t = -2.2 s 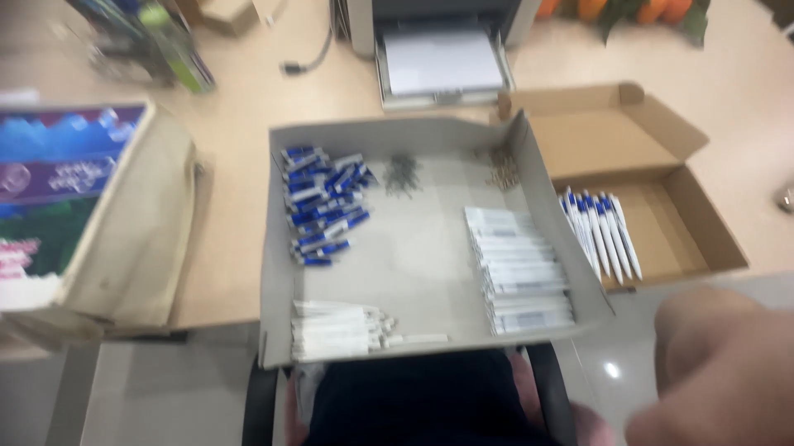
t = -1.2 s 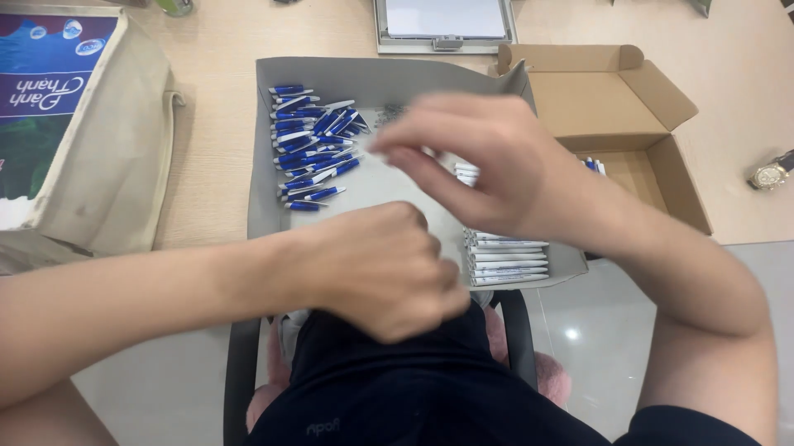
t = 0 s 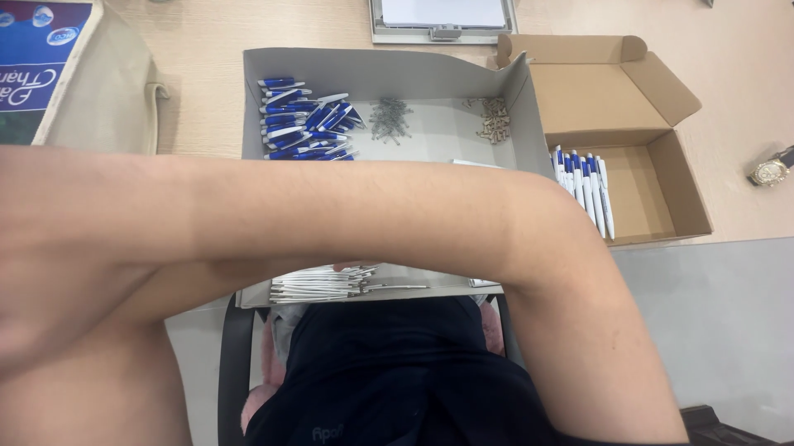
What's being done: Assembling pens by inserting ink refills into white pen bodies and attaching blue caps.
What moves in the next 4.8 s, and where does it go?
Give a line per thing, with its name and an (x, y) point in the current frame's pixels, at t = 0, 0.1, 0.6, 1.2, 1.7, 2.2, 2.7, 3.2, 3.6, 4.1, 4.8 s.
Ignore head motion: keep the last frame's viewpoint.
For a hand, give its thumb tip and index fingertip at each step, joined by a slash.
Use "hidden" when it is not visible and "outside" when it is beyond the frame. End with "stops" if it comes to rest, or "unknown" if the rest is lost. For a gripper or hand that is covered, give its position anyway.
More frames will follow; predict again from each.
thin white ink refill: hidden hidden hidden hidden hidden (454, 203) (459, 197) (456, 197) (458, 195) (458, 195) (494, 194)
left hand: (329, 251)/(326, 253) (327, 255)/(325, 257) (359, 238)/(361, 238) (332, 244)/(342, 240) (343, 219)/(348, 216) (441, 203)/(444, 202) (418, 179)/(430, 170) (355, 126)/(365, 134) (372, 151)/(380, 134) (371, 149)/(379, 138) (401, 158)/(409, 164)
right hand: (64, 244)/(91, 250) (59, 254)/(85, 263) (69, 261)/(91, 285) (373, 189)/(398, 193) (468, 202)/(468, 218) (471, 210)/(459, 208) (472, 215)/(467, 219) (472, 219)/(471, 222) (473, 214)/(464, 218) (472, 215)/(464, 218) (508, 209)/(507, 221)

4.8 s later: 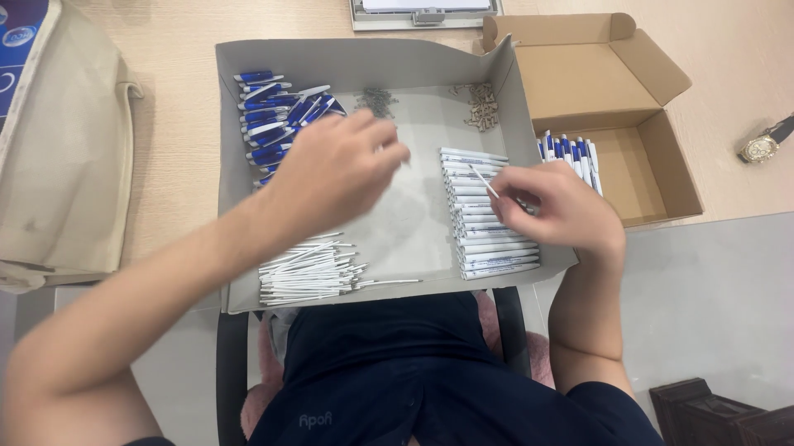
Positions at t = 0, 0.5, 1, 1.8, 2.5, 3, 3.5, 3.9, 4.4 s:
thin white ink refill: (488, 185) (453, 245) (447, 238) (445, 253) (437, 252) (429, 260) (417, 271) (356, 242) (352, 233)
small metal spring: (407, 162) (400, 260) (392, 224) (410, 248) (403, 245) (414, 257) (425, 268) (365, 239) (371, 228)
white pen barrel: hidden (476, 141) (476, 141) (476, 141) (476, 141) (476, 141) (476, 141) (476, 141) (458, 141)
left hand: (391, 151)/(399, 157) (387, 258)/(386, 250) (379, 222)/(381, 217) (390, 249)/(399, 241) (384, 245)/(393, 237) (406, 268)/(414, 259) (406, 279)/(415, 267) (352, 247)/(372, 229) (364, 238)/(358, 230)
right hand: (502, 199)/(502, 211) (474, 244)/(464, 250) (476, 234)/(457, 240) (473, 250)/(455, 255) (463, 251)/(447, 256) (448, 260)/(431, 259) (440, 267)/(427, 256) (473, 143)/(472, 147) (470, 135)/(467, 140)

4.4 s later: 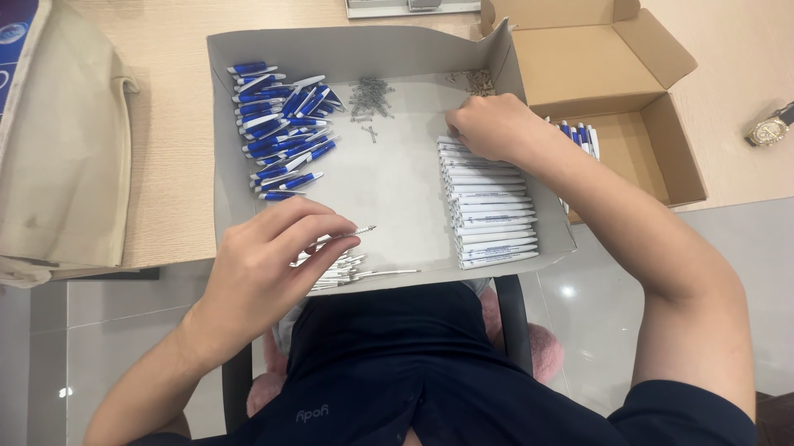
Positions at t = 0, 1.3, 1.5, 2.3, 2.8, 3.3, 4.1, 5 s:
thin white ink refill: (342, 235) (368, 227) (383, 232) hidden hidden hidden hidden hidden
small metal spring: (361, 230) (381, 225) (395, 231) hidden hidden hidden hidden hidden
white pen barrel: (452, 139) (431, 227) (427, 236) (428, 245) (415, 227) (394, 218) hidden hidden
left hand: (355, 239)/(349, 233) (358, 231)/(363, 219) (370, 234)/(373, 224) (399, 239)/(399, 242) (392, 225)/(387, 228) (369, 208)/(384, 217) (363, 204)/(373, 222) (363, 194)/(379, 209)
right hand: (466, 130)/(463, 135) (439, 225)/(448, 217) (435, 234)/(445, 225) (422, 252)/(441, 235) (471, 81)/(491, 97) (488, 100)/(499, 109) (501, 95)/(498, 114) (476, 101)/(481, 100)

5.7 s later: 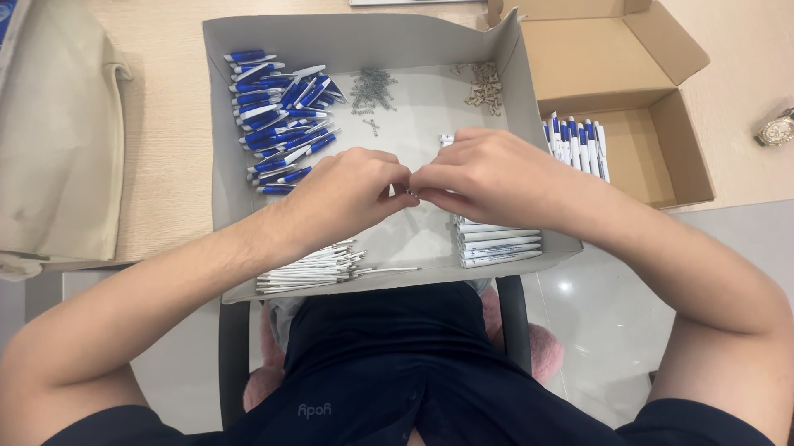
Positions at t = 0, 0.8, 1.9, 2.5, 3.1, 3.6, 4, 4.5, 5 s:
white pen barrel: (413, 195) (409, 201) hidden hidden (429, 204) (435, 225) (446, 232) (426, 249) hidden
blue pen cap with white clip: (321, 142) hidden (329, 141) (349, 147) (386, 204) (401, 224) (407, 235) (411, 251) hidden
left hand: (403, 200)/(402, 198) (380, 180)/(384, 167) (320, 142)/(322, 131) (334, 146)/(342, 137) (391, 206)/(376, 200) (404, 220)/(397, 209) (396, 228)/(392, 229) (388, 247)/(403, 240) (389, 256)/(407, 248)
right hand: (424, 187)/(422, 190) (423, 190)/(420, 197) (408, 203)/(400, 206) (415, 181)/(400, 185) (423, 206)/(399, 190) (418, 231)/(402, 213) (417, 250)/(421, 219) (420, 264)/(426, 241) (415, 265)/(420, 241)

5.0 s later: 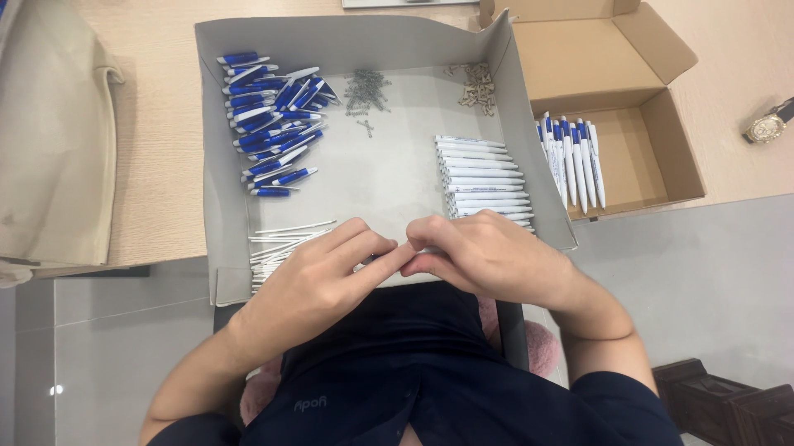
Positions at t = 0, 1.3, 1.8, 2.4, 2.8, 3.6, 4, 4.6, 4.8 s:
left hand: (387, 255)/(405, 247) (358, 259)/(358, 240) (364, 274)/(358, 249) (367, 274)/(362, 253) (364, 266)/(367, 256) (368, 266)/(372, 255) (356, 256)/(364, 249) stops
right hand: (413, 265)/(418, 240) (471, 230)/(473, 225) (470, 236)/(472, 231) (471, 236)/(468, 229) (470, 235)/(463, 236) (482, 226)/(488, 267) (455, 237)/(458, 216) (455, 234)/(453, 234) (457, 234)/(455, 233)

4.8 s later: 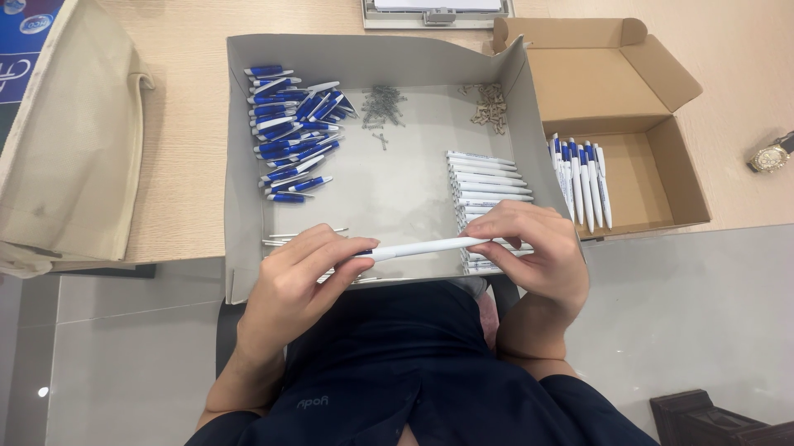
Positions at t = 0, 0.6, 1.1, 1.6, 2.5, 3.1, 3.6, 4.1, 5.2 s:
right hand: (466, 241)/(464, 239) (469, 243)/(468, 245) (472, 241)/(467, 250) (486, 238)/(488, 271) (475, 236)/(469, 240) (474, 234)/(471, 233) (471, 233)/(473, 235) (469, 233)/(469, 235) (470, 239)/(467, 247)

